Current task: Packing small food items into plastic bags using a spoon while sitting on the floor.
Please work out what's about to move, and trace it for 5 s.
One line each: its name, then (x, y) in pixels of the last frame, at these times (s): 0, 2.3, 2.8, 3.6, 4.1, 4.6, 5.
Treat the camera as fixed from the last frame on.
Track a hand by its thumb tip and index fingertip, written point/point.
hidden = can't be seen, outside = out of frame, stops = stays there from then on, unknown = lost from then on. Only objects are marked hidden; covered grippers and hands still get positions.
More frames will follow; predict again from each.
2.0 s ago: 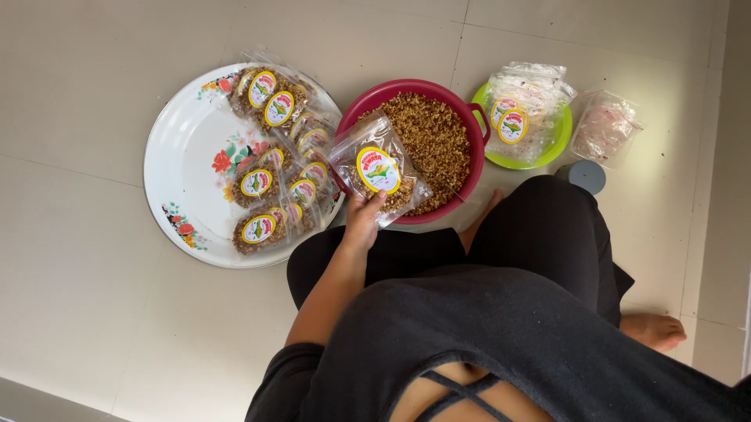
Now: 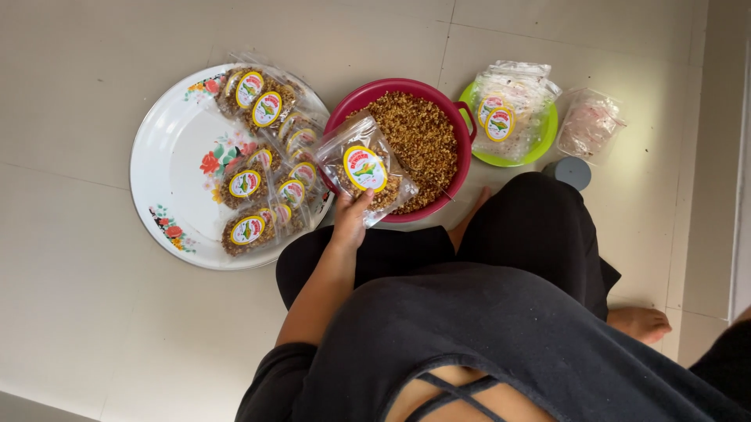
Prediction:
snack-filled zip bag with yellow oval label: (365, 169) (368, 170) (369, 170) (399, 187) (403, 196) (408, 212) (406, 213)
left hand: (370, 189)/(361, 177) (373, 190)/(366, 180) (369, 186)/(367, 180) (404, 209)/(395, 192) (401, 209)/(399, 198) (403, 205)/(407, 204) (397, 200)/(399, 202)

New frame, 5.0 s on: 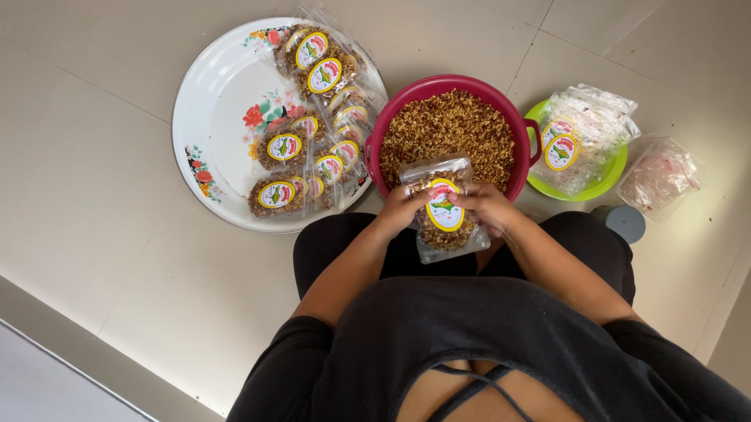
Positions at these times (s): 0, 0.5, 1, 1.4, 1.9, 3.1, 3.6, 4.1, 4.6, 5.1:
snack-filled zip bag with yellow oval label: (445, 207) (446, 213) (448, 209) (437, 177) (440, 178) (440, 192) (443, 198) (447, 207) (450, 203) (435, 170)
left hand: (441, 192)/(441, 194) (443, 195)/(439, 203) (438, 189)/(441, 191) (439, 193)/(437, 181) (444, 212)/(438, 185) (442, 193)/(439, 202) (445, 193)/(438, 201) (442, 197)/(447, 196) (445, 196)/(450, 196) (440, 198)/(435, 179)
right hand: (443, 194)/(442, 195) (440, 188)/(441, 194) (447, 175)/(448, 188) (441, 196)/(445, 188) (441, 199)/(442, 196) (439, 192)/(438, 192) (437, 187)/(438, 194) (446, 187)/(445, 192) (458, 171)/(453, 180) (443, 207)/(450, 204)

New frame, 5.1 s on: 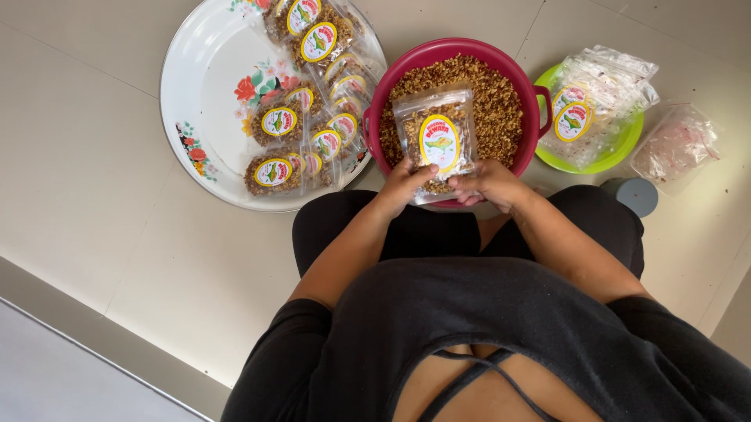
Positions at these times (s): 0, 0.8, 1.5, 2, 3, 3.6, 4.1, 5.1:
snack-filled zip bag with yellow oval label: (438, 144) (445, 151) (446, 164) (446, 168) (452, 182) (452, 185) (457, 172) (445, 152)
left hand: (443, 173)/(438, 153) (445, 179)/(441, 160) (449, 173)/(447, 173) (447, 168)/(447, 173) (450, 169)/(450, 178) (445, 165)/(446, 172) (451, 195)/(453, 174) (444, 192)/(435, 153)
right hand: (446, 183)/(453, 180) (446, 175)/(447, 174) (444, 172)/(444, 170) (444, 168)/(442, 169) (443, 161)/(444, 170) (445, 155)/(447, 160) (472, 132)/(463, 143) (447, 182)/(451, 180)

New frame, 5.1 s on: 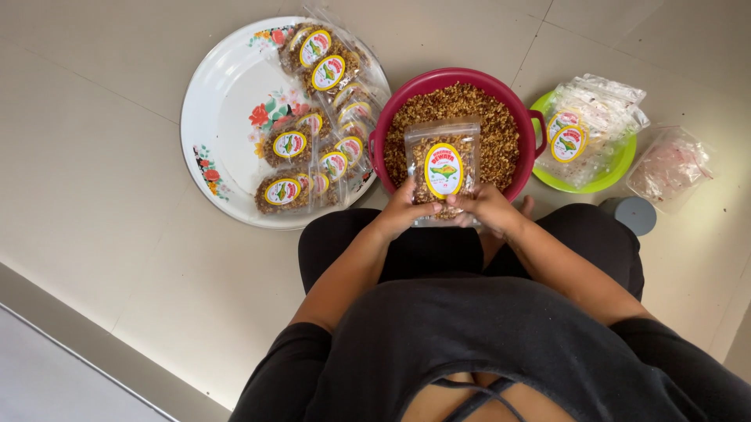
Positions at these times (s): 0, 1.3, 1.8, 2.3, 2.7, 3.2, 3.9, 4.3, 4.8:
snack-filled zip bag with yellow oval label: (444, 171) (444, 194) (444, 201) (445, 201) (453, 193) (454, 196) (449, 175) (443, 170) (447, 182)
left hand: (443, 209)/(434, 173) (454, 191)/(441, 201) (453, 185)/(439, 202) (442, 182)/(441, 191) (452, 206)/(451, 194) (449, 202)/(451, 188) (446, 208)/(442, 178) (440, 197)/(435, 174) (440, 197)/(438, 174)
right hand: (445, 200)/(450, 198) (443, 189)/(443, 192) (438, 186)/(440, 195) (441, 177)/(444, 193) (463, 160)/(456, 175) (453, 166)/(454, 168) (449, 173)/(451, 174) (442, 193)/(445, 188) (445, 180)/(444, 185)

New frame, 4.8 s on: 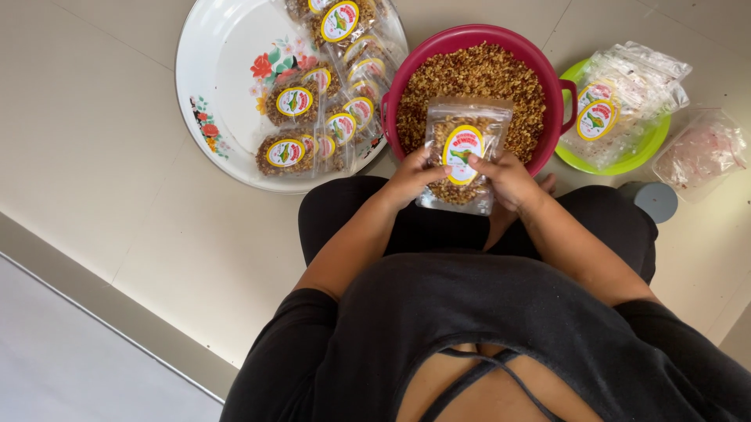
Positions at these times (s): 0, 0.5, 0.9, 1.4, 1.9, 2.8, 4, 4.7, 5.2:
snack-filled zip bag with yellow oval label: (464, 155) (468, 158) (407, 138) (267, 106) (289, 84) (278, 85) (275, 19) stops
empty zip bag with yellow oval label: (598, 118) (598, 118) (598, 118) (598, 118) (598, 118) (605, 102) (445, 133) (430, 165) (427, 160)
left hand: (455, 171)/(454, 146) (459, 162)/(456, 145) (374, 149)/(381, 137) (240, 97)/(260, 94) (276, 63)/(278, 58) (307, 104)/(285, 92) (397, 113)/(450, 100) (396, 121)/(452, 125) (391, 118)/(448, 115)
right hand: (462, 153)/(460, 158) (475, 136)/(472, 156) (509, 139)/(477, 141) (604, 171)/(592, 177) (592, 214)/(601, 207) (577, 152)/(603, 120) (455, 181)/(443, 170) (432, 144)/(442, 101) (452, 176)/(457, 173)

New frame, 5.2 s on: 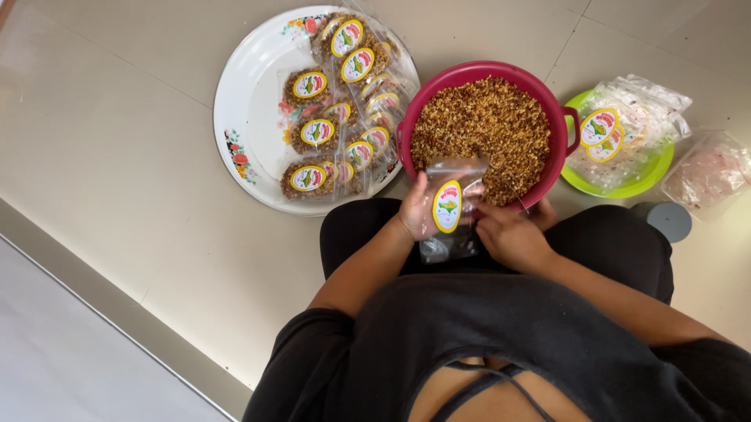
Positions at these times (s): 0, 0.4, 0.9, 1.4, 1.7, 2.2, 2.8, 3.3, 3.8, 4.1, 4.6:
empty zip bag with yellow oval label: (449, 207) (443, 206) (444, 209) (443, 201) (464, 186) (457, 203) (457, 208) (456, 207) (457, 207) (459, 204) (468, 193)
left hand: (416, 171)/(469, 168) (406, 169)/(464, 163) (414, 170)/(467, 166) (406, 164)/(463, 158) (423, 153)/(480, 150) (421, 165)/(479, 169) (420, 168)/(478, 175) (423, 168)/(480, 176) (424, 168)/(478, 174) (428, 177)/(480, 177) (433, 186)/(495, 184)
right hand: (474, 223)/(479, 220) (469, 232)/(482, 216) (467, 219)/(462, 217) (494, 217)/(500, 222) (495, 158)/(505, 122) (465, 173)/(466, 149) (474, 169)/(469, 157) (466, 171)/(472, 157) (471, 167)/(475, 162) (477, 168)/(482, 171) (477, 160)/(489, 157)

